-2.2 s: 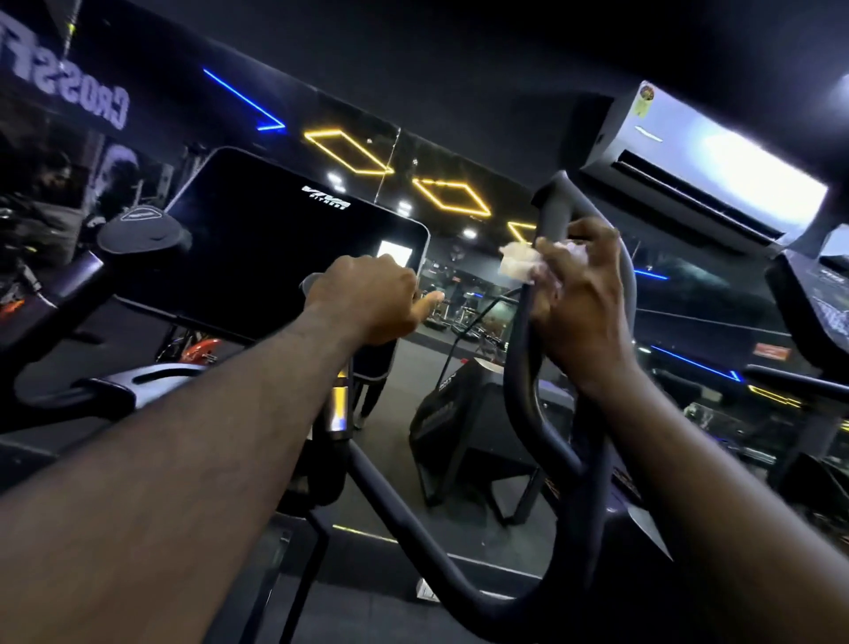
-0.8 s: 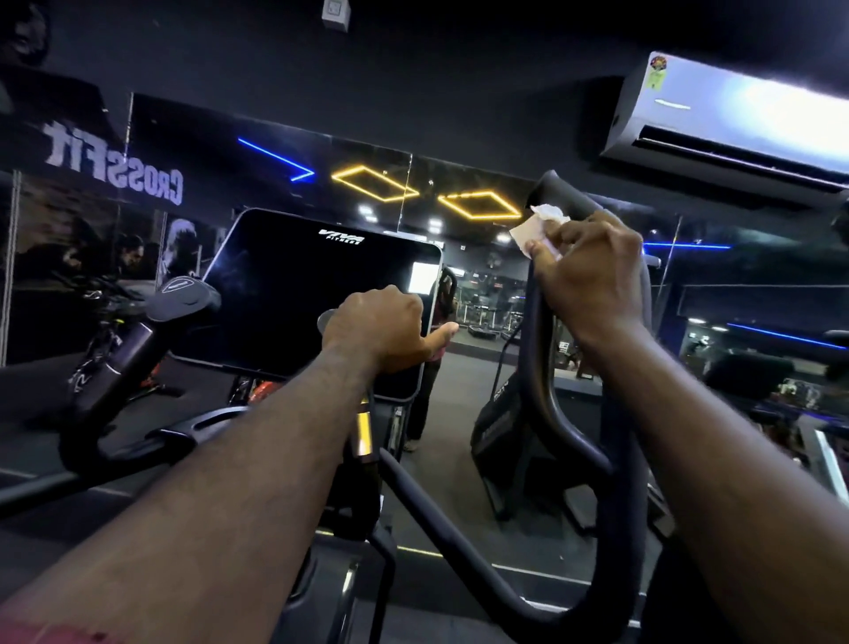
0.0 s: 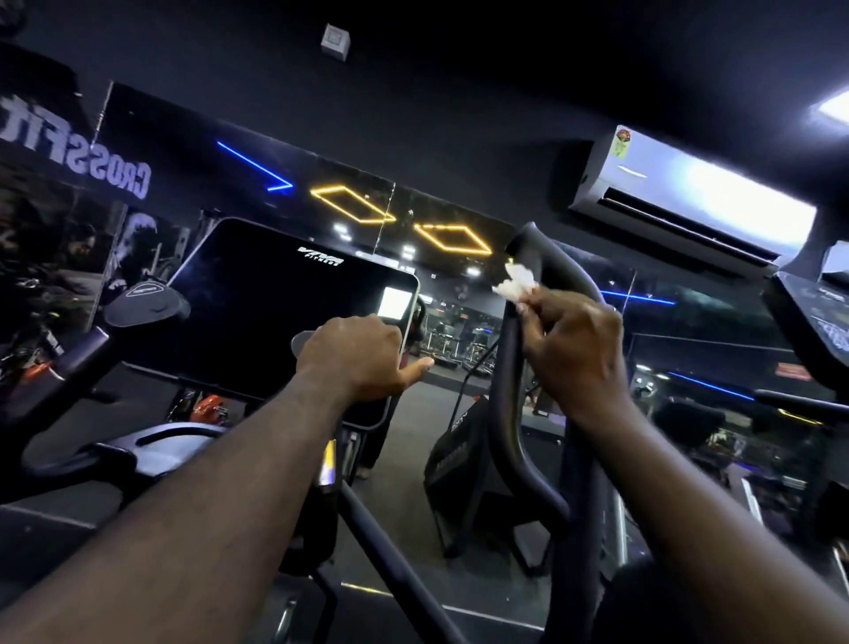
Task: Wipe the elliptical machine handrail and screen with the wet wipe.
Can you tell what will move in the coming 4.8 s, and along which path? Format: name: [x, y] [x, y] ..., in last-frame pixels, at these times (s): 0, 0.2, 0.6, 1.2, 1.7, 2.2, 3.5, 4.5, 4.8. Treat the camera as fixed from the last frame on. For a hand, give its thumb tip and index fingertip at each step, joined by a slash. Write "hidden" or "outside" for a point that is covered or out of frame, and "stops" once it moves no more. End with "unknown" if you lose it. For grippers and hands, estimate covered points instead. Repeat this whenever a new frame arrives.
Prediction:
white wet wipe: [516, 281] [524, 258] [546, 284] [536, 301] [489, 310] [518, 255] hidden [499, 306] [490, 360]
left hand: [433, 358]/[377, 359] [432, 359]/[378, 361] [434, 357]/[379, 360] [436, 355]/[380, 356] [432, 355]/[376, 358] [427, 353]/[376, 362] [426, 372]/[380, 362] [430, 377]/[379, 368] [429, 380]/[377, 369]
right hand: [527, 305]/[524, 298] [535, 286]/[532, 266] [537, 306]/[525, 308] [539, 332]/[528, 319] [494, 310]/[494, 319] [502, 319]/[494, 304] [475, 448]/[479, 456] [536, 304]/[510, 294] [527, 360]/[507, 377]

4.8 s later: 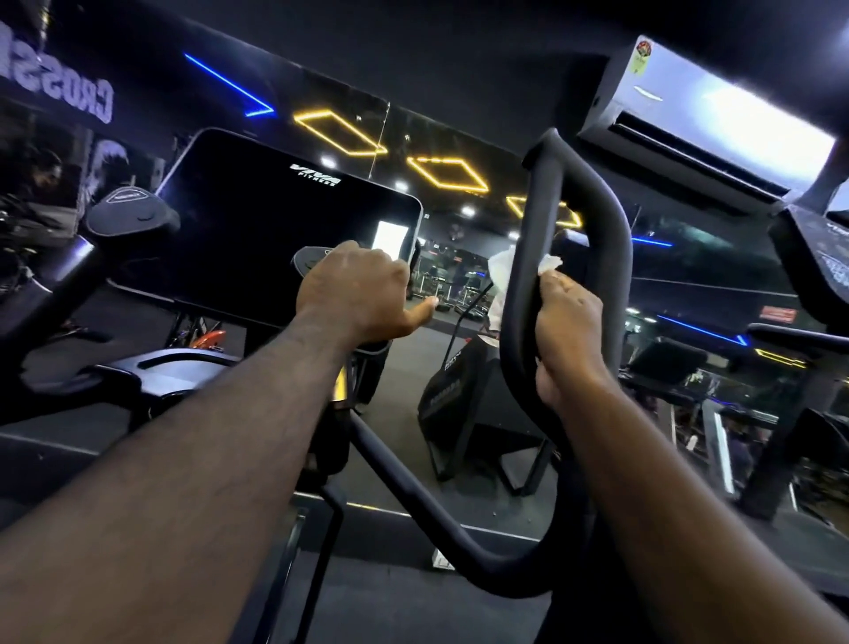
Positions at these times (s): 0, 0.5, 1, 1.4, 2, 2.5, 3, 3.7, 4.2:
white wet wipe: [504, 279] [532, 366] [497, 323] [527, 381] [504, 408] [517, 347] [486, 334] [546, 164] [550, 185]
left hand: [440, 299]/[385, 289] [438, 307]/[377, 297] [433, 322]/[369, 317] [423, 344]/[364, 335] [423, 356]/[362, 350] [424, 360]/[364, 352] [416, 369]/[372, 344] [428, 340]/[380, 320] [429, 339]/[382, 320]
right hand: [543, 279]/[522, 295] [542, 396]/[538, 356] [498, 374]/[485, 333] [557, 434]/[529, 414] [542, 411]/[539, 394] [550, 429]/[520, 369] [504, 386]/[492, 372] [506, 230]/[518, 246] [555, 239]/[563, 191]

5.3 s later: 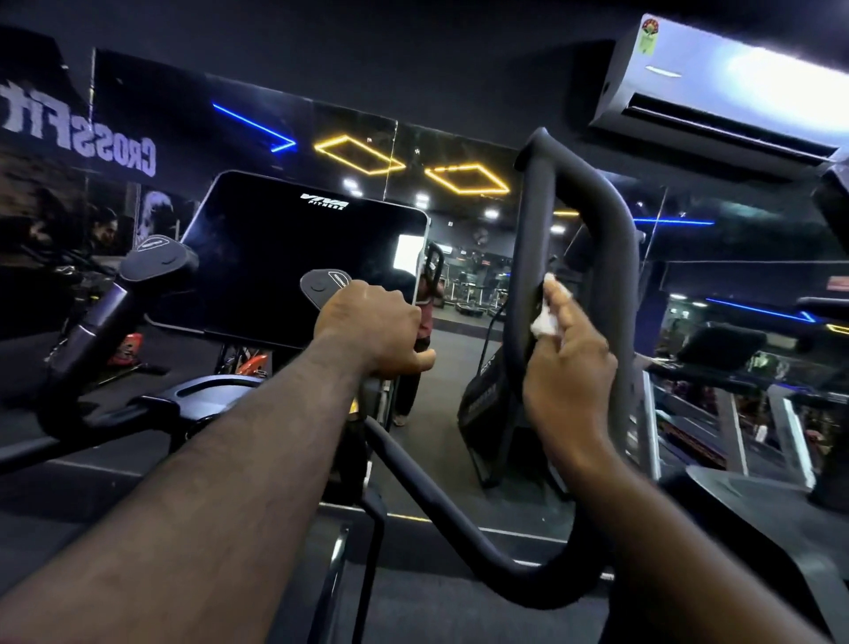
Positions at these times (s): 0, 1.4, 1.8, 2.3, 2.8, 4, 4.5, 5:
white wet wipe: [545, 316] [575, 497] [637, 527] [600, 582] [584, 522] hidden hidden hidden
left hand: [440, 345]/[386, 335] [541, 324]/[517, 326] [518, 352]/[505, 336] [521, 350]/[481, 328] [529, 362]/[518, 356] unknown
right hand: [554, 331]/[557, 277] [594, 519]/[567, 483] [644, 529]/[628, 497] [590, 585]/[577, 543] [567, 500]/[564, 523] unknown

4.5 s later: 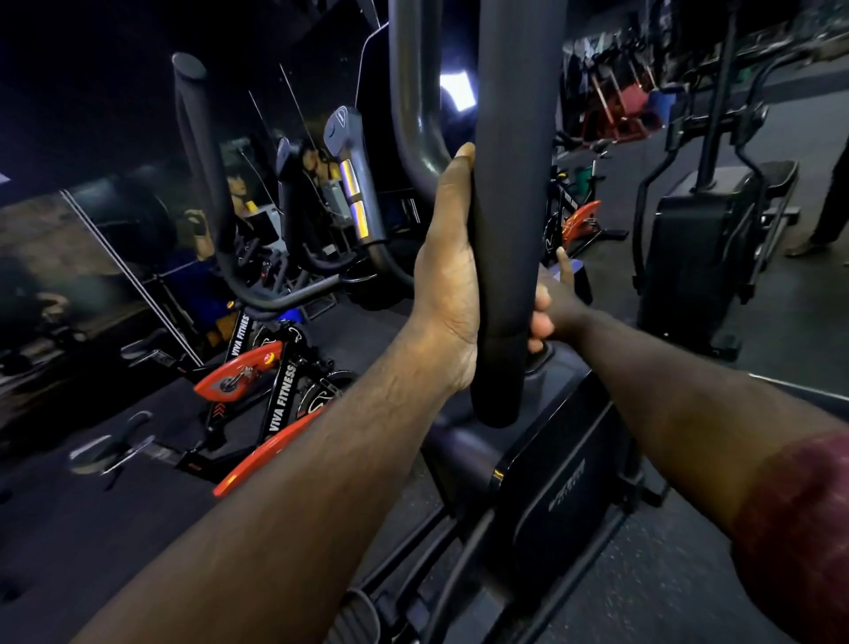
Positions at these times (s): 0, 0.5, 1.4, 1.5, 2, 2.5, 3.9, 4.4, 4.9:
white wet wipe: hidden hidden [445, 367] [379, 362] [367, 208] [321, 145] [331, 151] [328, 141] [326, 113]
left hand: [464, 163]/[545, 276] [461, 145]/[494, 257] [321, 190]/[379, 274] [311, 197]/[363, 273] [350, 247]/[347, 246] [417, 242]/[411, 244] [410, 250]/[404, 249] stops

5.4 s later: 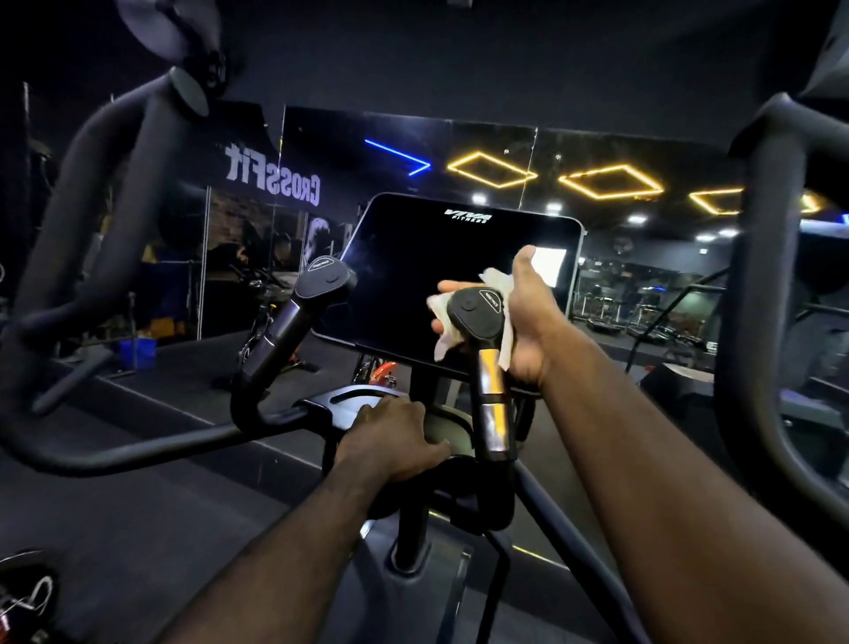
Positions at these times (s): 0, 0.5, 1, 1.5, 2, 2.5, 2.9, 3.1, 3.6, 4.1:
white wet wipe: [475, 316] [483, 323] [471, 408] [492, 421] [485, 391] [482, 394] [493, 361] [482, 375] [458, 406] [476, 386]
right hand: [531, 241]/[458, 293] [516, 260]/[447, 311] [520, 340]/[477, 360] [523, 380]/[474, 399] [517, 363]/[493, 368] [479, 407]/[516, 339] [469, 415]/[453, 344] [458, 449]/[426, 400] [460, 484]/[468, 487] [466, 448]/[445, 434]

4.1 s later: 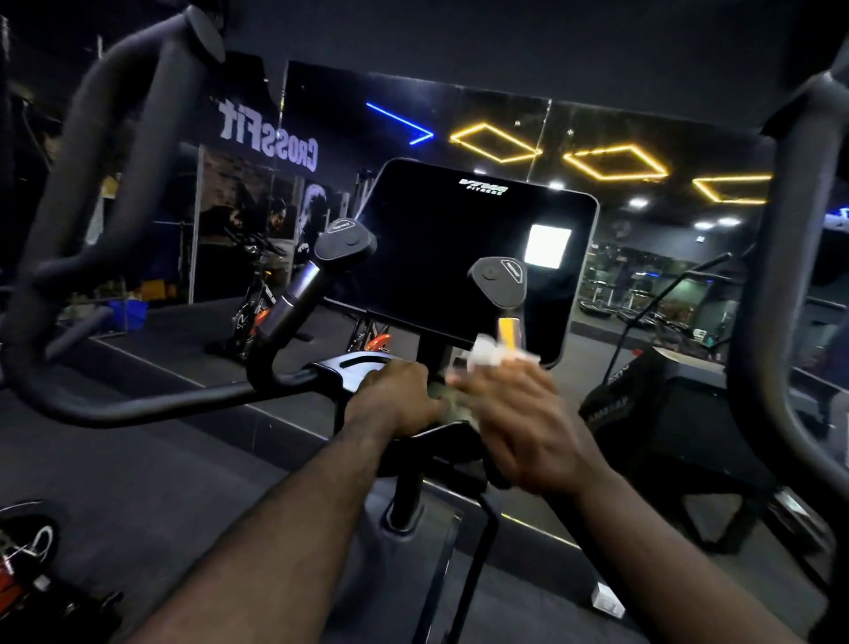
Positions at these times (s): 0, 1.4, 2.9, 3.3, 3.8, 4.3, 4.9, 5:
white wet wipe: [494, 353] [494, 462] [507, 416] [507, 345] [493, 273] [504, 407] outside hidden
left hand: [451, 402]/[421, 399] [459, 407]/[423, 407] [455, 406]/[424, 402] [447, 405]/[421, 408] [440, 401]/[418, 404] [414, 399]/[394, 405] outside unknown
right hand: [482, 412]/[460, 398] [473, 441]/[478, 456] [464, 415]/[467, 428] [497, 338]/[535, 300] [499, 257]/[491, 242] [513, 383]/[529, 344] outside unknown

